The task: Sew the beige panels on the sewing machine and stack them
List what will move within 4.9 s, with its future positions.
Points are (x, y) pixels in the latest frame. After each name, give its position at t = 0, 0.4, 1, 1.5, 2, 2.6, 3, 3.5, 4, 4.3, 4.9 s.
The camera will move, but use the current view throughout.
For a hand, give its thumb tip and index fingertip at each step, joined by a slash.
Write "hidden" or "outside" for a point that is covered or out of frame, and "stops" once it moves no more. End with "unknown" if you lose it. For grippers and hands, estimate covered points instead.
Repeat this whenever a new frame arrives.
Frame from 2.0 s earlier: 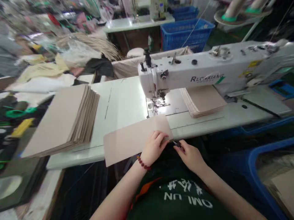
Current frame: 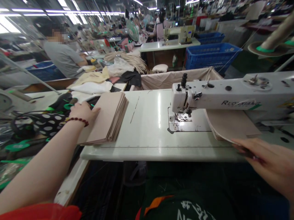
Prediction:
beige fabric panel: (232, 123) (169, 157) (167, 146) (168, 148) (168, 147) (167, 138) (167, 131) (166, 121) (166, 113) (165, 108) (164, 103)
thread snips: (248, 153) (174, 187) (181, 129) stops
left hand: (105, 105)/(92, 109) (177, 157)/(181, 142) (172, 140)/(174, 127) unknown
right hand: (244, 154)/(231, 142) (169, 183)/(166, 180) (184, 131)/(177, 123) stops

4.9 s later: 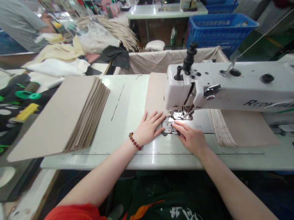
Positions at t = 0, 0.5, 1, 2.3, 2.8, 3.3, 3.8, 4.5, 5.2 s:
beige fabric panel: (157, 96) (157, 96) (155, 105) (141, 157) (143, 152) (64, 127) (61, 113) (58, 117) (58, 117)
beige fabric panel: (249, 127) (249, 127) (249, 127) (249, 127) (249, 127) (249, 127) (250, 129) (162, 192) (161, 155)
thread snips: (176, 133) (179, 134) (180, 133) (188, 171) (202, 171) (251, 156) (255, 153) (176, 178) (177, 133)
left hand: (165, 129)/(167, 116) (165, 129)/(165, 113) (160, 122)/(155, 109) (184, 168)/(184, 169) (149, 150)/(145, 137) (39, 122)/(33, 123) (54, 102)/(42, 110) (169, 170)/(177, 154) (162, 144)/(166, 132)
right hand: (180, 134)/(172, 125) (180, 133)/(173, 125) (182, 134)/(174, 127) (189, 176)/(190, 179) (199, 175)/(199, 174) (240, 162)/(243, 148) (248, 153)/(243, 137) (166, 177)/(158, 173) (180, 135)/(173, 125)

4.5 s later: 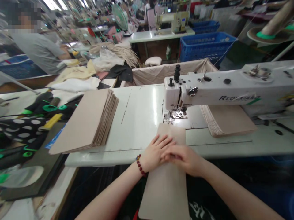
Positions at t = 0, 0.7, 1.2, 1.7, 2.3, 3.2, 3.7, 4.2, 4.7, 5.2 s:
beige fabric panel: (166, 171) (165, 147) (165, 150) (164, 146) (162, 139) (161, 121) (159, 112) (158, 105) (158, 101) (158, 101)
thread snips: (175, 156) (176, 129) stops
left hand: (172, 158)/(177, 144) (164, 138)/(167, 128) unknown
right hand: (168, 156)/(162, 155) (178, 130)/(172, 123) stops

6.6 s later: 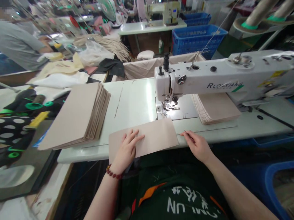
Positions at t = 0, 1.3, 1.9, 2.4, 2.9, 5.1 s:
beige fabric panel: (144, 139) (147, 136) (146, 136) (146, 136) (148, 135) (70, 110)
beige fabric panel: (219, 106) (219, 106) (219, 106) (219, 106) (219, 106) (213, 109)
thread snips: (191, 138) (181, 147) (186, 144) (185, 140) (185, 139) (222, 133)
left hand: (131, 144)/(142, 136) (175, 146)/(176, 147) (177, 144)/(177, 139) (176, 141)/(176, 140) (162, 150)/(157, 157) (100, 114)/(90, 101)
right hand: (185, 136)/(181, 136) (181, 150)/(183, 153) (184, 146)/(187, 149) (182, 142)/(184, 141) (181, 142)/(184, 140) (206, 141)/(201, 134)

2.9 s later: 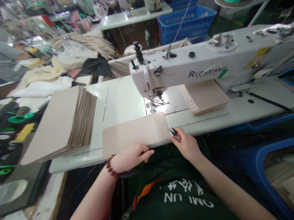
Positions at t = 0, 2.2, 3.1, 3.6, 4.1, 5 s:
beige fabric panel: (136, 135) (45, 121) (51, 122) stops
beige fabric panel: (206, 95) (193, 100) (143, 153) (146, 136) (146, 137) (146, 132)
thread snips: (175, 134) (206, 124) (154, 114) stops
left hand: (151, 148)/(147, 156) (80, 120)/(68, 107) (141, 134)/(144, 123) (145, 124)/(148, 114) stops
right hand: (172, 137)/(175, 135) (192, 135)/(187, 128) (156, 115)/(150, 107) stops

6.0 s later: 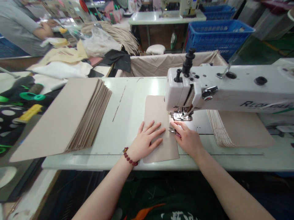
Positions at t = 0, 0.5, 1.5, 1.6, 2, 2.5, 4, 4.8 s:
beige fabric panel: (160, 128) (159, 117) (157, 99) (157, 97) (157, 97) (156, 97) (144, 152) (146, 153)
thread snips: (175, 132) (176, 138) (177, 139) (177, 138) (177, 139) (177, 138) (203, 184) (191, 162)
left hand: (161, 140)/(166, 130) (161, 140)/(166, 129) (165, 129)/(167, 117) (165, 128)/(167, 116) unknown
right hand: (177, 133)/(171, 123) (180, 139)/(173, 128) (180, 139)/(173, 129) (180, 139)/(173, 129) (180, 139)/(173, 129) (180, 138)/(173, 129) (197, 182)/(195, 180) (185, 162)/(186, 166)

